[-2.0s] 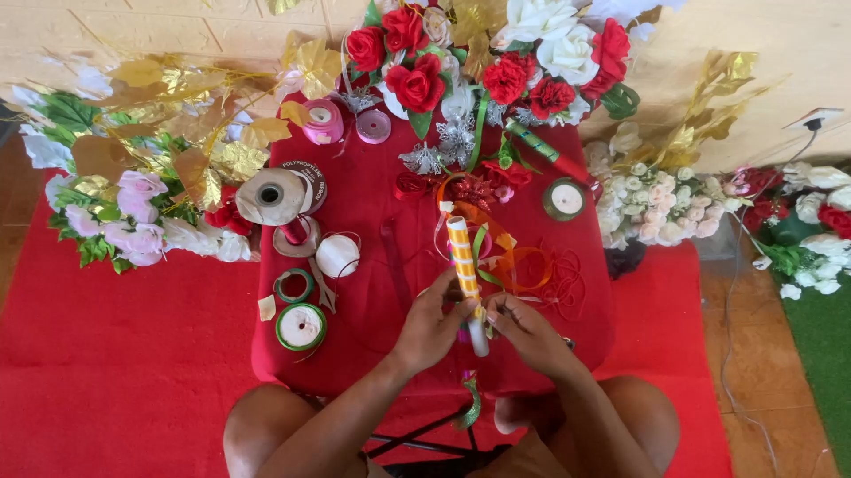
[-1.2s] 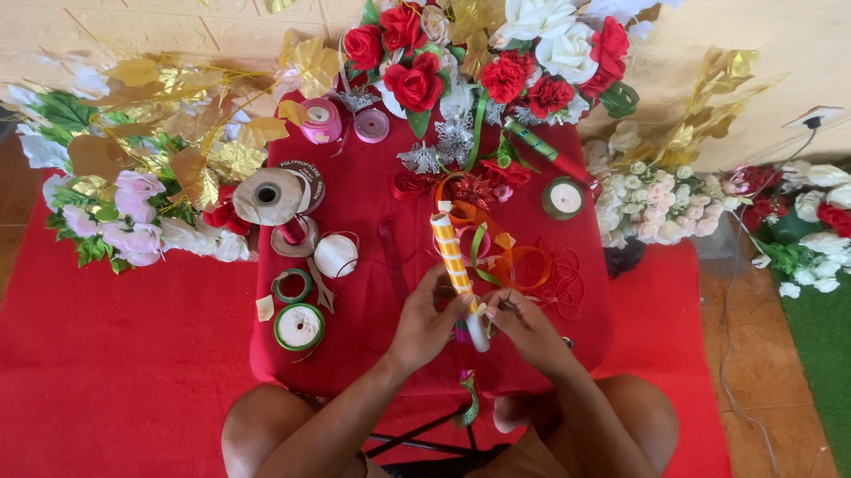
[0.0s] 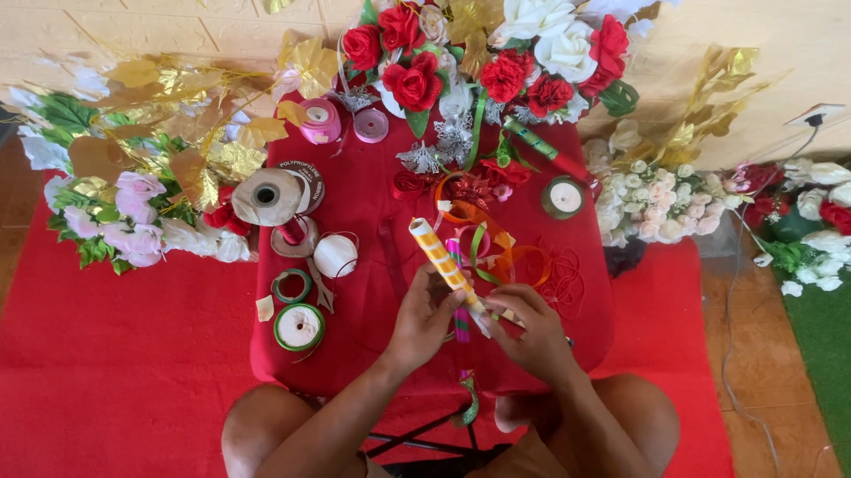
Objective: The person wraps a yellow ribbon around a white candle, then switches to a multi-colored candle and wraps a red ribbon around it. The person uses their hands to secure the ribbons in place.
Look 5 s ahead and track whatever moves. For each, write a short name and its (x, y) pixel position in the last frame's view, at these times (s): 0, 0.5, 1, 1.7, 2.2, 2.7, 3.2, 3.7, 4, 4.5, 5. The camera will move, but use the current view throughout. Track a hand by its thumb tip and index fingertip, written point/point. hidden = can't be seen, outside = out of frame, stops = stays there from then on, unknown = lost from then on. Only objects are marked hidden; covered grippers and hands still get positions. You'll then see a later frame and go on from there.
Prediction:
white candle: (455, 279) (458, 282) (457, 282) (459, 283) (465, 290) (469, 290) (461, 284) (462, 287) (459, 295) (454, 295) (440, 298)
yellow ribbon: (444, 264) (447, 268) (446, 269) (448, 270) (462, 283) (465, 283) (454, 270) (458, 271) (454, 277) (454, 287) (450, 302)
left hand: (462, 295)/(452, 267) (468, 302)/(467, 266) (468, 302)/(464, 268) (471, 302)/(466, 272) (475, 309)/(473, 284) (479, 310)/(474, 287) (473, 302)/(461, 277) (476, 304)/(457, 278) (484, 308)/(471, 277) (456, 289)/(463, 278) (450, 277)/(452, 274)
right hand: (484, 320)/(485, 298) (493, 310)/(489, 302) (490, 311)/(486, 302) (487, 312)/(491, 291) (488, 307)/(484, 302) (495, 311)/(491, 309) (494, 311)/(492, 306) (478, 330)/(480, 304) (478, 326)/(484, 316) (484, 325)/(488, 316) (502, 314)/(507, 308)

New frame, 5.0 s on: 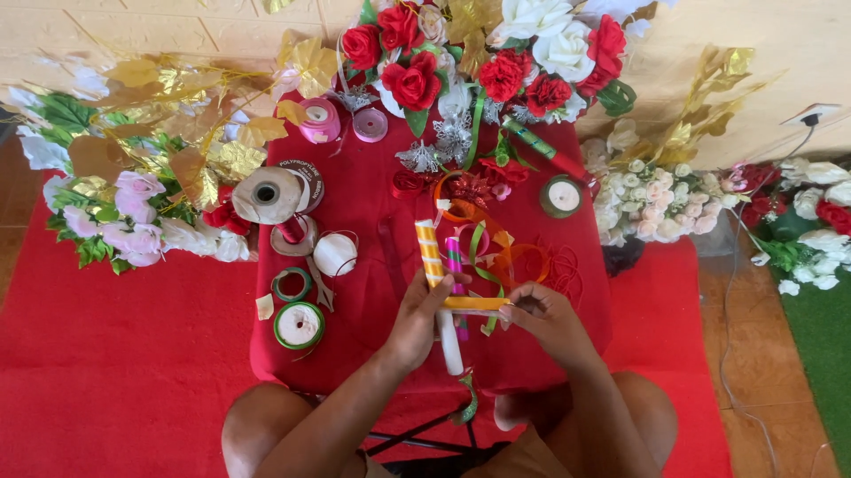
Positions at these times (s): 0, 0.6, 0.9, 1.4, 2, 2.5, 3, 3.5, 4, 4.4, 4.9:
white candle: (440, 296) (444, 303) (447, 303) (448, 305) (463, 320) (458, 324) (450, 324) (466, 335) (462, 331) (470, 342) (469, 343)
yellow ribbon: (449, 300) (466, 294) (478, 287) (489, 278) (484, 291) (489, 293) (500, 288) (509, 313) (500, 307) stops
left hand: (450, 274)/(452, 272) (446, 279)/(450, 274) (441, 281)/(446, 274) (452, 283)/(458, 271) (477, 306)/(473, 281) (468, 316)/(470, 287) (476, 306)/(473, 291) (488, 325)/(480, 300) (475, 314)/(489, 312) (491, 332)/(486, 302) (490, 340)/(487, 304)
right hand: (502, 312)/(507, 305) (533, 303)/(539, 293) (548, 300)/(554, 290) (532, 304)/(548, 269) (481, 319)/(484, 298) (510, 311)/(511, 309) (540, 320)/(544, 314) (529, 341)/(531, 284) (495, 318)/(498, 281) (506, 304)/(502, 294) (506, 301)/(504, 302)

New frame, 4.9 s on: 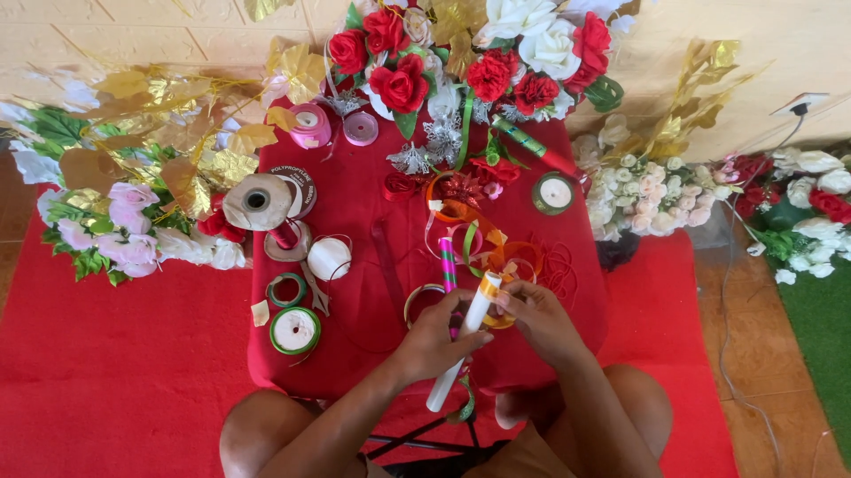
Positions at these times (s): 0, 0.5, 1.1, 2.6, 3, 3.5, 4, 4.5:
white candle: (463, 341) (459, 343) (453, 333) (435, 269) (427, 268) (421, 300) (520, 231) (561, 241)
yellow ribbon: (497, 305) (497, 304) (504, 295) (683, 235) (580, 245) (515, 254) stops
left hand: (484, 338)/(480, 302) (488, 342)/(477, 302) (473, 316)/(473, 297) (444, 285)/(432, 265) (441, 287)/(425, 265) (426, 273)/(429, 256) (406, 259)/(426, 249) (431, 277)/(431, 239)
right hand: (499, 299)/(498, 300) (503, 302)/(506, 307) (528, 291)/(526, 291) (790, 237)/(793, 241) (599, 175)/(603, 175) (486, 281)/(487, 253) (524, 279)/(519, 265) (545, 280)/(553, 262)

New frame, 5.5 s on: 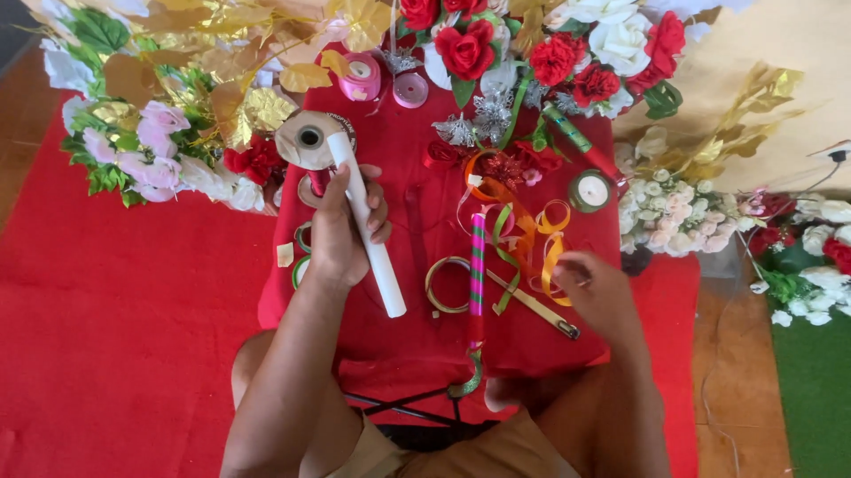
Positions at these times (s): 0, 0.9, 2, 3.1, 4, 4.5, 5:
white candle: (367, 226) (371, 228) (385, 231) (395, 247) (406, 243) (500, 272) (490, 281)
pink and green striped candle: (477, 280) (629, 246) (631, 247) (437, 243) (400, 284) (401, 257) (399, 254)
left hand: (344, 167)/(375, 172) (354, 170)/(384, 177) (406, 187)/(406, 184) (445, 229)/(422, 204) (447, 226)/(434, 214) (438, 232)/(430, 212) (419, 250)/(393, 230)
right hand: (552, 275)/(555, 258) (608, 273)/(621, 226) (617, 271)/(624, 222) (521, 264)/(520, 228) (488, 291)/(482, 264) (496, 298)/(505, 281) (487, 294)/(498, 273)

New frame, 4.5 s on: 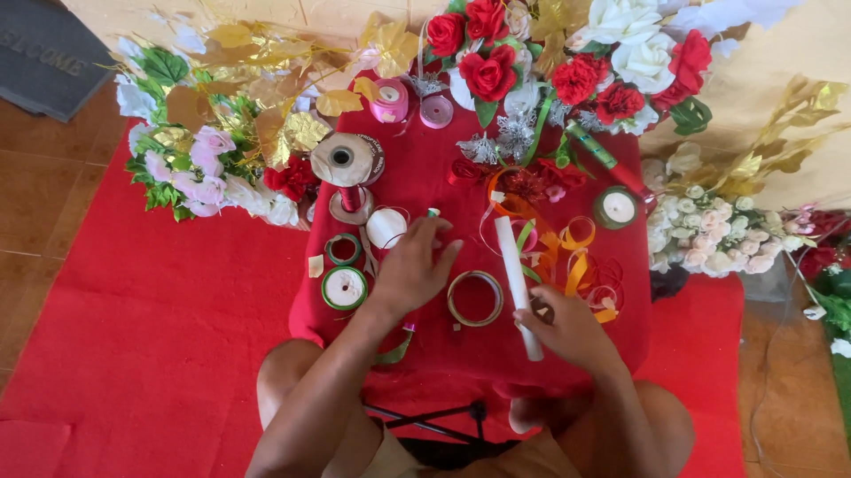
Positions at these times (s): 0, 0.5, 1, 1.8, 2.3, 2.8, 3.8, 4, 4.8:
pink and green striped candle: (422, 272) (421, 271) (422, 267) (415, 220) (438, 225) (474, 247) (495, 268) (518, 259) (513, 260)
thin red ribbon: (605, 281) (605, 281) (605, 281) (513, 271) (524, 247) (497, 286) (499, 304) (511, 296) (504, 291)
left hand: (456, 248)/(449, 229) (439, 266)/(415, 247) (432, 266)/(417, 247) (416, 218)/(416, 201) (439, 221)/(439, 201) (476, 248)/(480, 224) (501, 272)/(492, 246) (497, 252)/(507, 244) (516, 278)/(514, 259)
right hand: (514, 314)/(524, 298) (506, 311)/(518, 290) (450, 296)/(449, 275) (470, 267)/(475, 255) (528, 239)/(522, 230) (496, 293)/(493, 288) (493, 300)/(502, 296) (508, 287)/(519, 282) (504, 289)/(513, 287)

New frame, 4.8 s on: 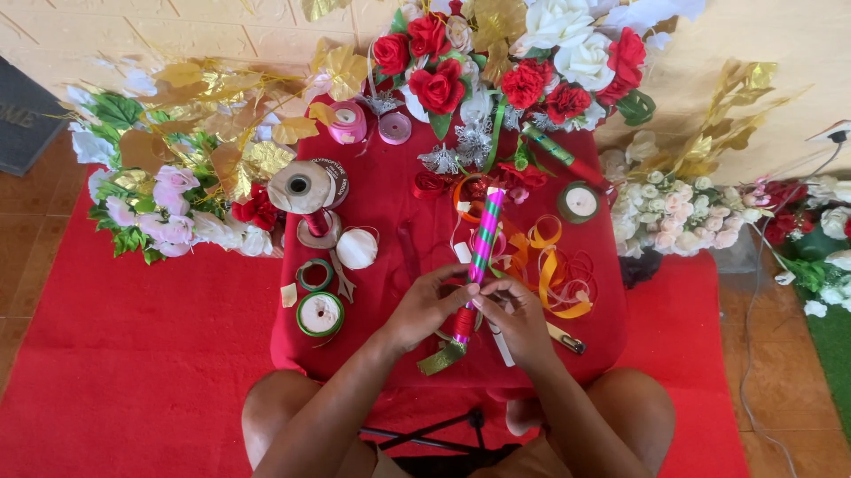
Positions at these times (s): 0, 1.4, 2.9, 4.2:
pink and green striped candle: (477, 268) (385, 206) (468, 257) (481, 285)
thin red ribbon: (473, 300) (490, 273) (470, 297) (488, 294)
left hand: (479, 287)/(478, 267) (385, 228)/(391, 212) (460, 282)/(465, 256) (484, 304)/(483, 282)
right hand: (474, 297)/(483, 295) (528, 300)/(532, 280) (470, 309)/(476, 290) (496, 288)/(496, 285)

